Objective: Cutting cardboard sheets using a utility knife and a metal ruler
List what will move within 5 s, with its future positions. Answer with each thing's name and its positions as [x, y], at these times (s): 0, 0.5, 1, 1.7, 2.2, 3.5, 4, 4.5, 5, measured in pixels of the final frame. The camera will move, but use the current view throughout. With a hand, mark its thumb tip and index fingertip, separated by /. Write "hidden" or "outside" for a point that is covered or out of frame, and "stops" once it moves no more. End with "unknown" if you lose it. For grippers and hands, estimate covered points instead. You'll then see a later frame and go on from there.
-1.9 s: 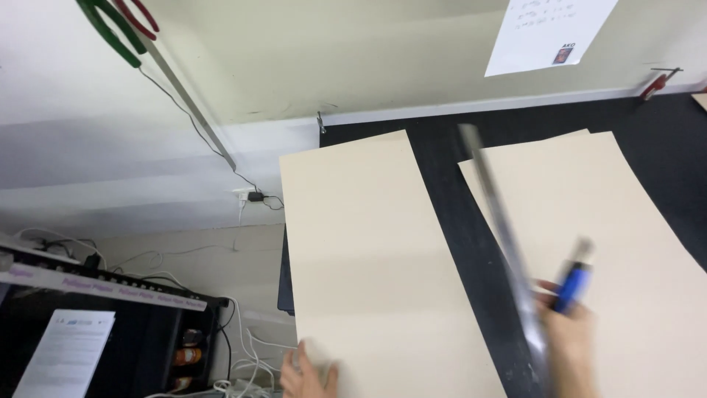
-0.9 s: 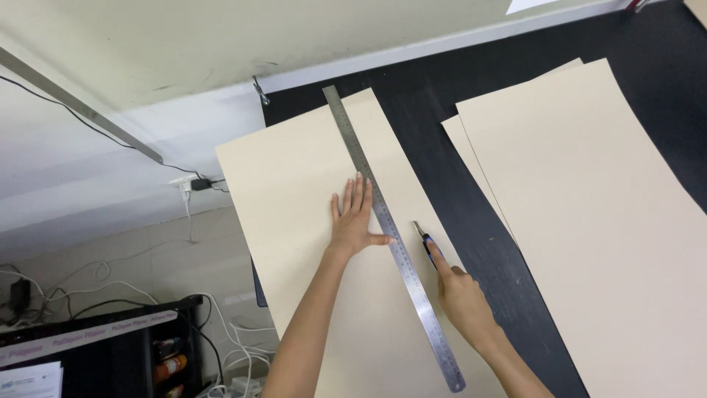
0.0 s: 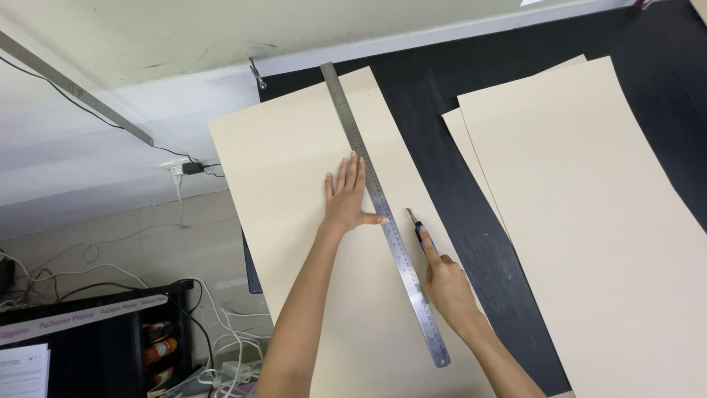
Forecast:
long metal ruler: [384, 214] [384, 213] [391, 197] [390, 195] [390, 197] [391, 195] stops
blue utility knife: [422, 234] [426, 230] [422, 232] [420, 235] [421, 231] [424, 234] [363, 74] [401, 179] [368, 70]
left hand: [387, 224]/[361, 161] [387, 229]/[364, 161] [396, 215]/[367, 146] [393, 217]/[369, 145] [391, 217]/[367, 145] [392, 214]/[371, 145] stops
right hand: [433, 266]/[424, 231] [439, 261]/[423, 230] [441, 267]/[420, 227] [432, 271]/[417, 230] [435, 264]/[418, 226] [448, 269]/[424, 230] [373, 92]/[367, 70] [414, 212]/[403, 184] [379, 99]/[372, 74]

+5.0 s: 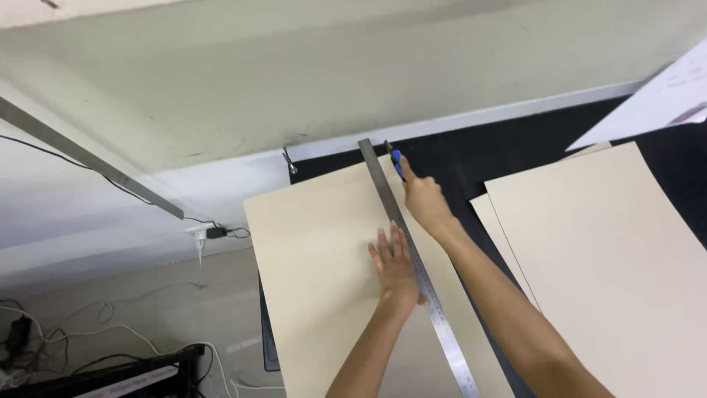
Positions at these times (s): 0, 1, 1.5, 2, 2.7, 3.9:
long metal ruler: [423, 279] [423, 292] [453, 385] [455, 393] [461, 391] outside
blue utility knife: [398, 163] [489, 354] outside outside outside [456, 341]
left hand: [424, 307]/[402, 235] [420, 307]/[396, 234] outside/[423, 323] outside/[424, 327] outside/[432, 330] outside/[438, 335]
right hand: [409, 190]/[402, 165] [504, 393]/[503, 345] outside outside outside [473, 382]/[460, 344]

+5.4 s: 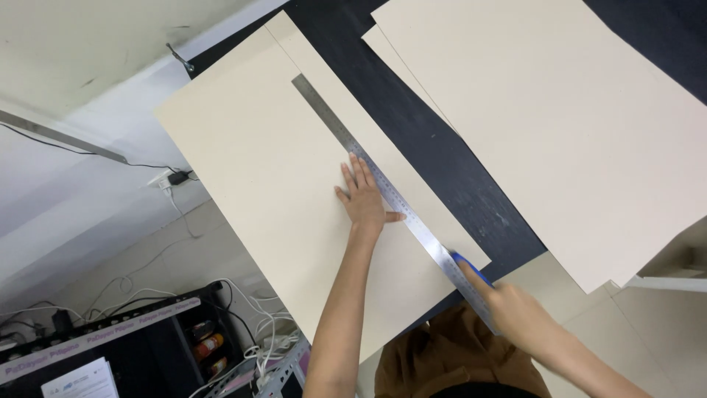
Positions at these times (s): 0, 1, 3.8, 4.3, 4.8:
long metal ruler: [398, 206] [400, 209] outside stops
blue utility knife: [464, 264] [354, 133] outside hidden hidden
beige cardboard sheet: [318, 193] [318, 193] outside outside outside
beige cardboard sheet: [552, 111] [552, 111] [552, 111] [552, 111] [582, 122]
left hand: [398, 221]/[361, 161] [401, 223]/[364, 163] outside outside [570, 262]/[534, 253]
right hand: [491, 300]/[460, 264] [365, 161]/[357, 134] outside unknown

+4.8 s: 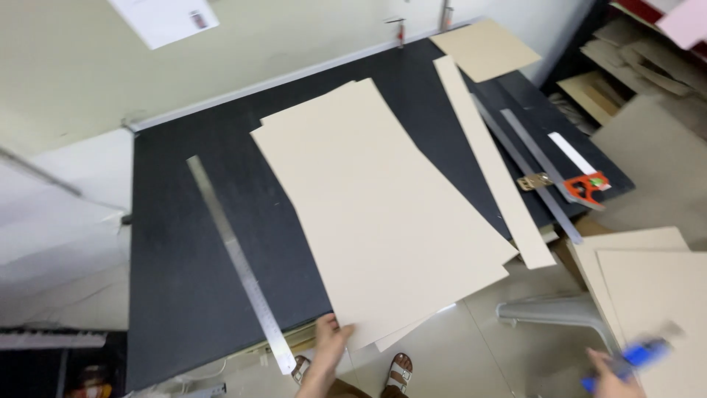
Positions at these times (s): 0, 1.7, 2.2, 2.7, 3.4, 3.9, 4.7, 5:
long metal ruler: [239, 260] hidden [254, 216] [226, 226] [221, 214] [235, 203] stops
blue utility knife: hidden hidden [361, 281] [282, 277] [228, 201] [228, 201] [232, 206] [233, 206]
beige cardboard sheet: [376, 210] [205, 262] [209, 256] [213, 250] [200, 227] stops
left hand: [350, 323]/[334, 314] [96, 370]/[104, 357] unknown

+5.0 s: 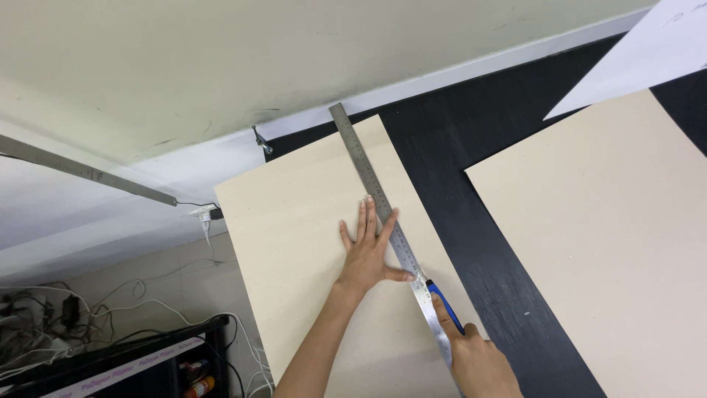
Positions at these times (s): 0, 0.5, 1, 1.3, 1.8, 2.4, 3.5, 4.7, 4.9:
left hand: [415, 281]/[395, 209] [413, 283]/[380, 205] [412, 282]/[393, 206] [413, 282]/[392, 206] [411, 284]/[392, 206] [412, 284]/[392, 207] [413, 281]/[393, 206] [414, 280]/[383, 201] [413, 280]/[382, 202]
right hand: [458, 346]/[438, 296] [461, 346]/[435, 296] [462, 346]/[434, 297] [461, 345]/[434, 297] [455, 348]/[433, 297] [455, 349]/[435, 298] [459, 344]/[435, 294] [471, 331]/[442, 285] [470, 331]/[440, 286]

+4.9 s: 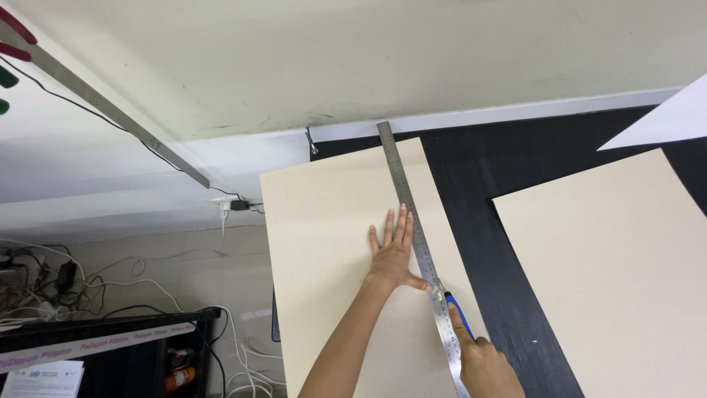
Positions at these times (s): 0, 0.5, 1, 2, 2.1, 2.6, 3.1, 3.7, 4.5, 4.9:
long metal ruler: [426, 266] [427, 271] [424, 267] [427, 275] [427, 274] [425, 266] [428, 275] [425, 262] [425, 283] [433, 344]
blue utility knife: [454, 307] [452, 308] [455, 227] [454, 319] [466, 335] [401, 154] [453, 309] [403, 155] [469, 343] outside
left hand: [429, 293]/[410, 215] [427, 295]/[408, 216] [424, 295]/[409, 216] [424, 289]/[407, 216] [424, 289]/[408, 212] [425, 294]/[410, 220] [428, 292]/[410, 219] [418, 287]/[411, 216] [421, 295]/[405, 220] [430, 369]/[413, 280]
right hand: [476, 352]/[452, 305] [472, 354]/[449, 307] [467, 257]/[455, 213] [470, 370]/[457, 327] [484, 365]/[463, 325] [408, 175]/[401, 152] [469, 357]/[453, 315] [410, 171]/[403, 149] [481, 383]/[467, 341] outside

